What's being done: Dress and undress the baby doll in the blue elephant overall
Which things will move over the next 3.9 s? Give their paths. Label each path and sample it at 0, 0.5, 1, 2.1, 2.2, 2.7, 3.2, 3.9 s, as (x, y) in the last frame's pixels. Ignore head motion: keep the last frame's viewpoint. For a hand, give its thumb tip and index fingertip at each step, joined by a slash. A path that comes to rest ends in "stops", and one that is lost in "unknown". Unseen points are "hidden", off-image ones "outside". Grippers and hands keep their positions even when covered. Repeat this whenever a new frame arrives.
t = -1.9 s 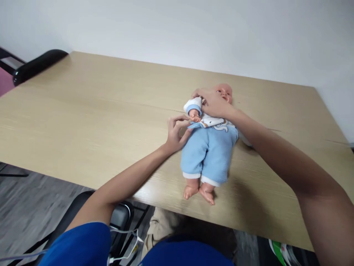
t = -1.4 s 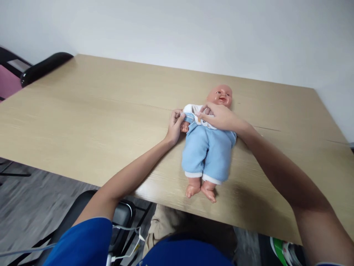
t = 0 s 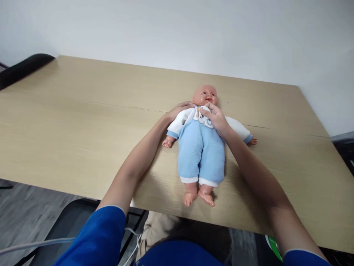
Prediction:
right hand: (197, 108)/(204, 112) (204, 119)/(212, 124) (205, 118)/(213, 125) (208, 117)/(213, 121) (215, 119)/(217, 118) (236, 140)/(241, 130) (234, 124)/(244, 109) (222, 131)/(220, 120)

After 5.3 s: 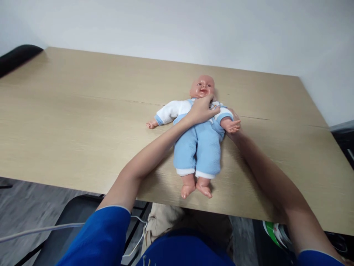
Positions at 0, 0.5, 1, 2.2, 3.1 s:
left hand: (217, 107)/(215, 106) (213, 105)/(217, 99) (215, 104)/(216, 102) (220, 108)/(220, 106) (225, 130)/(218, 129)

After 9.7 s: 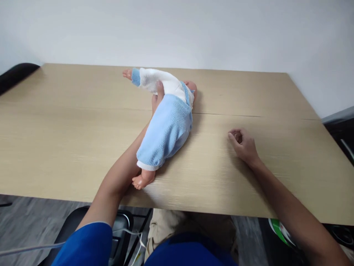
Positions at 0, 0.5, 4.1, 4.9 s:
baby doll: (167, 117) (176, 117) outside (191, 259)
blue elephant overall: (166, 130) (176, 133) (217, 243) (216, 236)
right hand: (228, 134)/(230, 135) (226, 134)/(234, 141) outside outside

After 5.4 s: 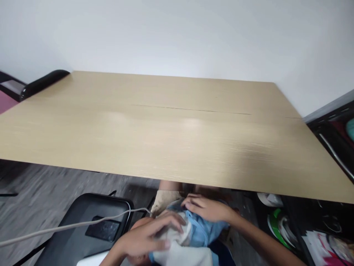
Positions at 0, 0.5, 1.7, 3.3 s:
blue elephant overall: (204, 228) (205, 224) (215, 235) (222, 242)
right hand: (185, 209)/(180, 209) (173, 209)/(174, 205) (217, 213)/(215, 213) (238, 234)/(237, 242)

